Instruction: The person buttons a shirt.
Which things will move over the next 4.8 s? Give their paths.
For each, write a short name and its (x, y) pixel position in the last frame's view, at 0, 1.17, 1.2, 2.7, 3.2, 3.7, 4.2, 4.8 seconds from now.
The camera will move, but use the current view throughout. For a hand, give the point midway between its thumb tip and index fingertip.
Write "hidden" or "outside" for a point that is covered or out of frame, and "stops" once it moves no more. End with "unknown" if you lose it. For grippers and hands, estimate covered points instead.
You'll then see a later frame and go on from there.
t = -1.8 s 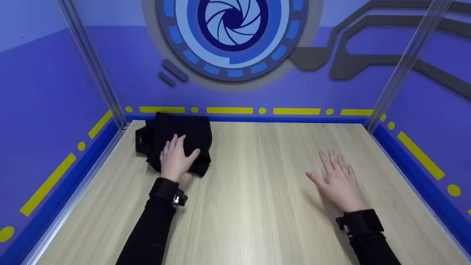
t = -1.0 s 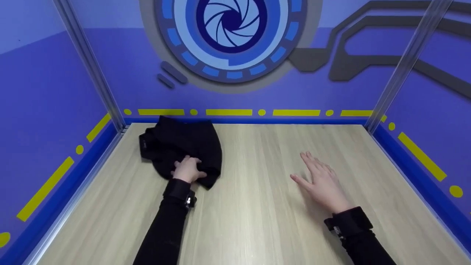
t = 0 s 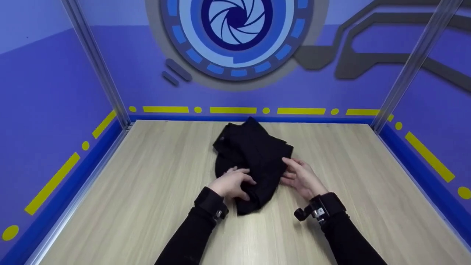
black short-sleeved button-up shirt: (251, 162) (254, 163) (254, 162) (256, 155) (263, 163) (268, 169) (273, 170) (276, 160)
left hand: (254, 194) (254, 164) (255, 163) (275, 172) (286, 191) (252, 167) (262, 189) (248, 153)
right hand: (288, 160) (269, 172) (267, 173) (280, 169) (289, 156) (308, 153) (313, 159) (327, 155)

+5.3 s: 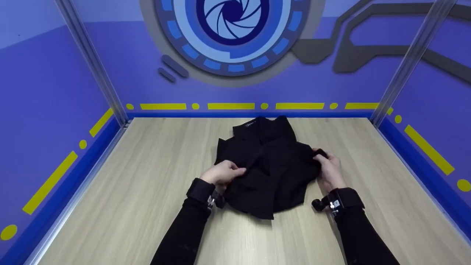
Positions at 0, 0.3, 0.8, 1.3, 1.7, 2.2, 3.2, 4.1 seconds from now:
black short-sleeved button-up shirt: (268, 166) (271, 166) (270, 154) (266, 162) (264, 167) (260, 167) (267, 163) (264, 155)
left hand: (244, 175) (248, 176) (227, 146) (228, 160) (234, 171) (236, 169) (232, 156) (223, 154)
right hand: (316, 155) (325, 154) (337, 153) (312, 159) (302, 157) (285, 190) (318, 156) (312, 157)

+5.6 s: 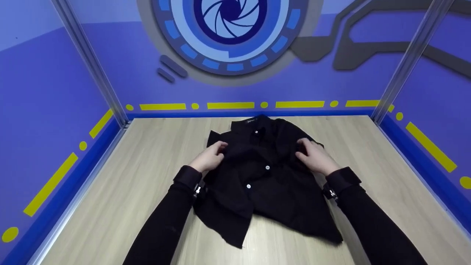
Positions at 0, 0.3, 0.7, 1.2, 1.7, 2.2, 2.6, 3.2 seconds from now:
black short-sleeved button-up shirt: (266, 177) (265, 178) (261, 182) (260, 182) (262, 187) (262, 187) (260, 185) (259, 183)
left hand: (228, 153) (228, 161) (211, 157) (211, 161) (212, 160) (211, 160) (202, 140) (183, 148)
right hand: (300, 151) (303, 156) (320, 155) (329, 165) (334, 162) (335, 155) (339, 152) (347, 154)

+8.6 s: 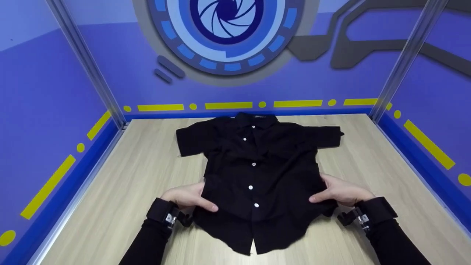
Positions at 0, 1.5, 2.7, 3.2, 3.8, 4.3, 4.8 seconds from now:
left hand: (223, 202) (214, 176) (205, 201) (205, 216) (215, 180) (216, 171) (221, 180)
right hand: (309, 190) (319, 177) unknown

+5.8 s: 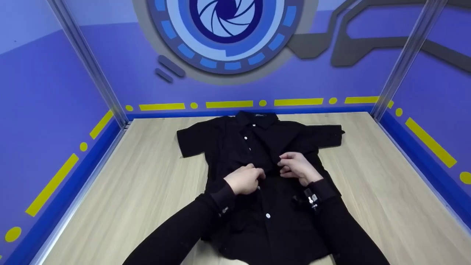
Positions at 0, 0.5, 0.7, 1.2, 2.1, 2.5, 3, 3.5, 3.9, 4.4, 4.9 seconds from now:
left hand: (262, 181) (256, 180) (255, 180) (255, 178) (258, 176) (267, 180) (265, 189) (259, 193) (215, 183) (213, 195) (213, 185)
right hand: (280, 162) (281, 160) (281, 160) (282, 156) (278, 150) (265, 159) (270, 159) (281, 152) (316, 160) (325, 193) (317, 178)

